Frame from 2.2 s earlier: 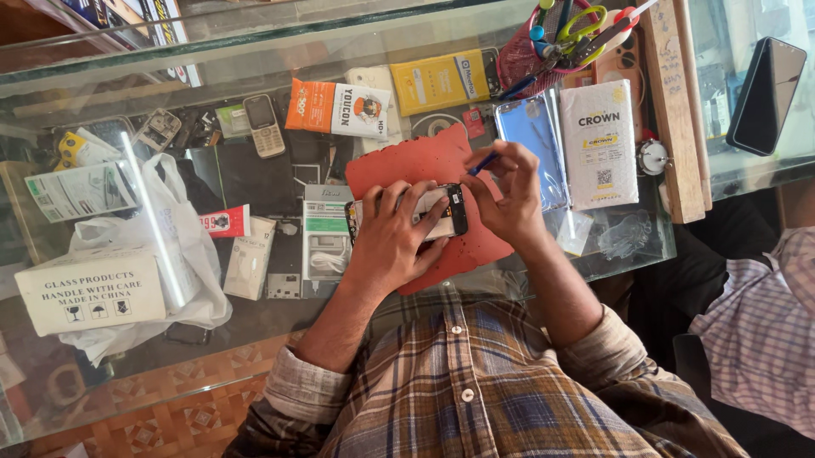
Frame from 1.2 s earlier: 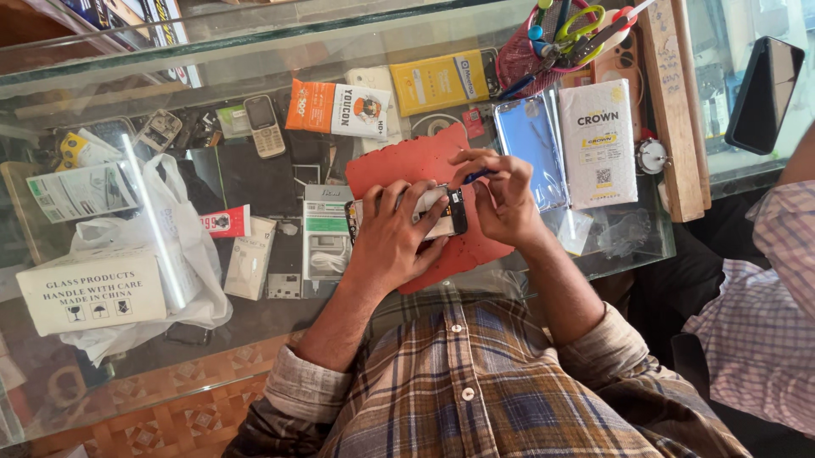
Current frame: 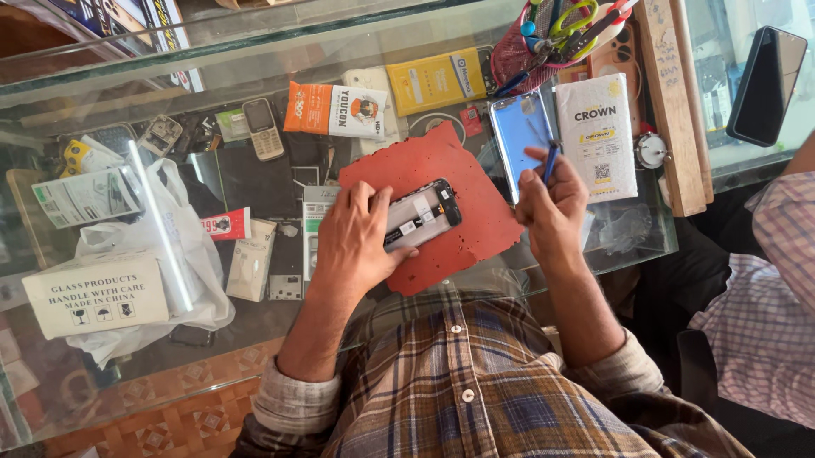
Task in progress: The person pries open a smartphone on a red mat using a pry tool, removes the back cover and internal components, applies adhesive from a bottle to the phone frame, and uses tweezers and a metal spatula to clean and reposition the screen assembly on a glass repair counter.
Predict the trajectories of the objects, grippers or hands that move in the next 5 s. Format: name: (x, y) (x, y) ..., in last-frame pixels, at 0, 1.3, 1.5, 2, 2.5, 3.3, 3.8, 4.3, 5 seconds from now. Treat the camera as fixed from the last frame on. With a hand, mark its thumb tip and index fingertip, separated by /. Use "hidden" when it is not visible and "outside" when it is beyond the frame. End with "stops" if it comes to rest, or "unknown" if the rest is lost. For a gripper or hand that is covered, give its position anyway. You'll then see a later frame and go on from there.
opened smartphone with black screen: (410, 219) (447, 214) (445, 215) (407, 205) (409, 206) (407, 230) (412, 233) (402, 229) (403, 229)
blue screwdriver: (550, 162) (487, 174) (488, 172) (568, 140) (560, 142) (478, 193) (477, 168) (483, 173) (475, 180)
left hand: (413, 254)/(384, 192) (441, 253)/(458, 217) (438, 252)/(453, 214) (409, 223)/(401, 188) (408, 224)/(405, 190) (374, 214)/(408, 189) (379, 216)/(412, 197) (387, 214)/(393, 192) (389, 209)/(391, 185)
right hand: (528, 176)/(529, 154) (479, 179)/(448, 174) (479, 179)/(453, 173) (566, 125)/(543, 121) (560, 131)/(540, 128) (474, 200)/(479, 181) (481, 195)/(488, 162) (490, 184)/(496, 171) (465, 195)/(501, 162)

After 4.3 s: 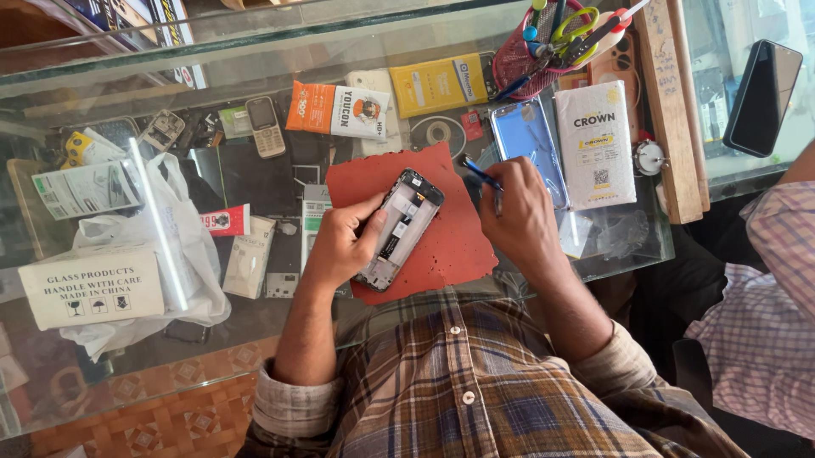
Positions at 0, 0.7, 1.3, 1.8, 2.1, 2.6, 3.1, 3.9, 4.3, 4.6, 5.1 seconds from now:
opened smartphone with black screen: (399, 229) (400, 229) (399, 230) (400, 229) (400, 228) (412, 226) (415, 225) (421, 224) (409, 220) (401, 220) (397, 221)
blue screwdriver: (481, 176) (472, 182) (455, 195) (469, 184) (490, 173) (470, 193) (470, 187) (474, 176) (539, 164) (556, 161) (519, 173)
left hand: (384, 213)/(391, 193) (386, 209)/(389, 185) (386, 209)/(389, 185) (385, 208)/(389, 186) (393, 216)/(393, 194) (403, 223)/(399, 207) (411, 234)/(403, 217) (416, 233)/(412, 215) (397, 216)/(393, 197) (388, 211)/(387, 190) (381, 210)/(384, 189)
right hand: (488, 187)/(494, 174) (463, 198)/(499, 165) (456, 209)/(470, 184) (448, 197)/(481, 165) (480, 190)/(503, 144) (452, 193)/(461, 195) (452, 193)/(457, 191) (457, 187)/(457, 192) (524, 174)/(530, 180) (549, 170)/(544, 164) (511, 173)/(526, 167)

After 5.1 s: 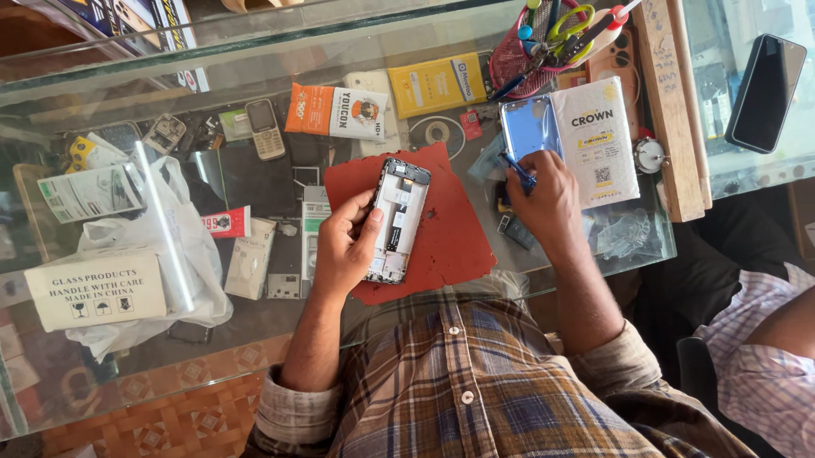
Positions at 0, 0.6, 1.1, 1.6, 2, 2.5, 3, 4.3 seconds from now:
opened smartphone with black screen: (396, 221) (396, 224) (417, 238) (421, 249) (428, 239) (419, 239) (418, 238) (430, 234)
blue screwdriver: (518, 172) (492, 172) stops
small black phone component: hidden hidden hidden hidden hidden hidden (438, 193) (531, 153)
left hand: (381, 210)/(383, 190) (370, 211)/(378, 190) (405, 236)/(409, 216) (411, 241)/(415, 221) (420, 247)/(417, 220) (409, 237)/(413, 218) (405, 231)/(411, 211) (413, 234)/(418, 208)
right hand: (510, 172)/(525, 166) (489, 175)/(496, 169) (435, 207)/(435, 168) (438, 212)/(435, 179) (443, 213)/(443, 183) (435, 213)/(438, 185) (432, 198)/(443, 181) (450, 228)/(446, 210)

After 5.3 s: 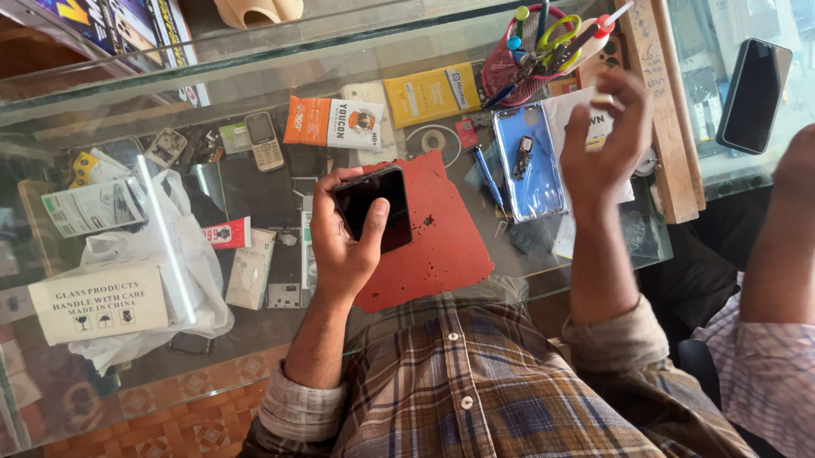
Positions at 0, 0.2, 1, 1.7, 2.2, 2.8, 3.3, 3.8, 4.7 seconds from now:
opened smartphone with black screen: (374, 214) (373, 212) (389, 205) (397, 202) (394, 204) (384, 215) (382, 213) (394, 216) (394, 215)
white adhesive bottle with red cap: (591, 41) (591, 41) (549, 187) (502, 225) (502, 222) (487, 240) (486, 252) (473, 242) (442, 260)
left hand: (384, 203)/(357, 173) (406, 209)/(347, 167) (429, 206)/(370, 175) (434, 205)/(381, 178) (434, 206)/(378, 176) (377, 212)/(359, 177) (326, 232)/(359, 170) (341, 244)/(378, 180) (331, 248)/(375, 177)
right hand: (580, 107)/(604, 76) (580, 57)/outside (537, 203)/(560, 160) (488, 234)/(509, 195) (486, 230)/(508, 193) (478, 251)/(490, 215) (472, 260)/(489, 225) (458, 252)/(480, 216) (435, 272)/(448, 235)

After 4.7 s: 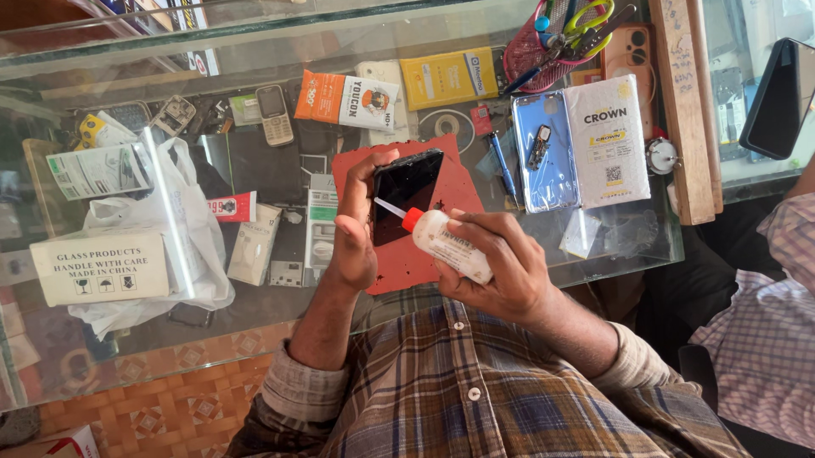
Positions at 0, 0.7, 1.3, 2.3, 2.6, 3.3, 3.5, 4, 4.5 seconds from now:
opened smartphone with black screen: (404, 196) (390, 191) (384, 189) (398, 199) (390, 199) (393, 199) (395, 198) (396, 193) (364, 196)
white adhesive bottle with red cap: (451, 244) (431, 269) (491, 252) (520, 217) (619, 141) (614, 43) stops
metal tweezers: (610, 25) (610, 25) (610, 25) (610, 25) (610, 25) (610, 25) (610, 25) (641, 23) (484, 194)
left hand: (339, 224)/(387, 157) (318, 208)/(368, 144) (309, 201)/(359, 141) (346, 224)/(378, 161) (414, 227)/(373, 158) (439, 206)/(374, 168) (434, 201)/(374, 169) (434, 195)/(378, 159) (385, 190)/(320, 146)
right hand: (442, 256)/(458, 219) (428, 285)/(431, 251) (480, 260)/(493, 227) (501, 227)/(534, 198) (593, 155)/(653, 141) (582, 47)/(632, 15) (624, 53)/(651, 26) (688, 15)/(692, 3) (479, 192)/(491, 171)

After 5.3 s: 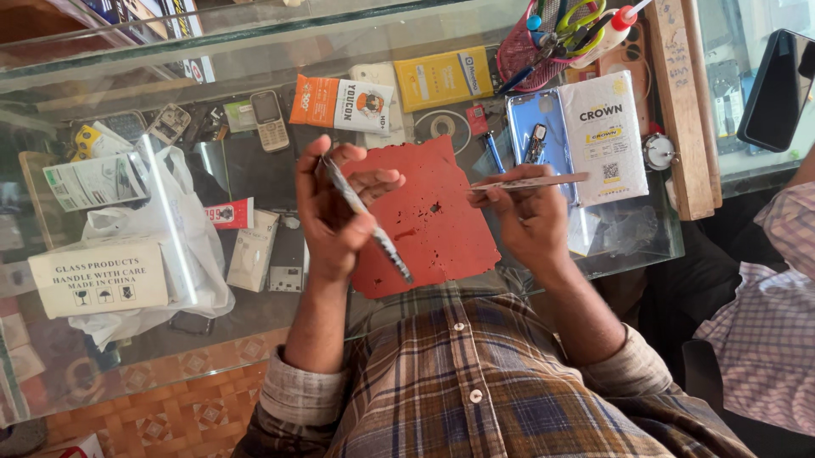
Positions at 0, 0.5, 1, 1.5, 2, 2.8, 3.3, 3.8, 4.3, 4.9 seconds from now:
opened smartphone with black screen: (364, 216) (409, 207) (417, 206) (419, 204) (417, 208) (418, 213) (419, 220) (409, 210) (406, 213) (410, 204)
metal tweezers: (528, 182) (541, 210) (535, 212) (533, 209) (509, 244) (536, 177) (536, 206) (532, 176) (523, 173) (530, 186)
left hand: (369, 212)/(328, 139) (442, 214)/(392, 167) (449, 213)/(400, 166) (450, 211)/(402, 164) (447, 211)/(401, 172) (446, 214)/(402, 180) (446, 217)/(402, 190) (452, 215)/(407, 199) (442, 221)/(401, 207) (439, 203)/(403, 182)
right hand: (492, 189)/(504, 176) (484, 201)/(493, 188) (479, 197)/(494, 186) (476, 193)/(489, 181) (465, 202)/(476, 197) (479, 190)/(483, 178) (475, 200)/(481, 191) (475, 197)/(474, 187) (465, 198)/(462, 190) (482, 194)/(485, 177)

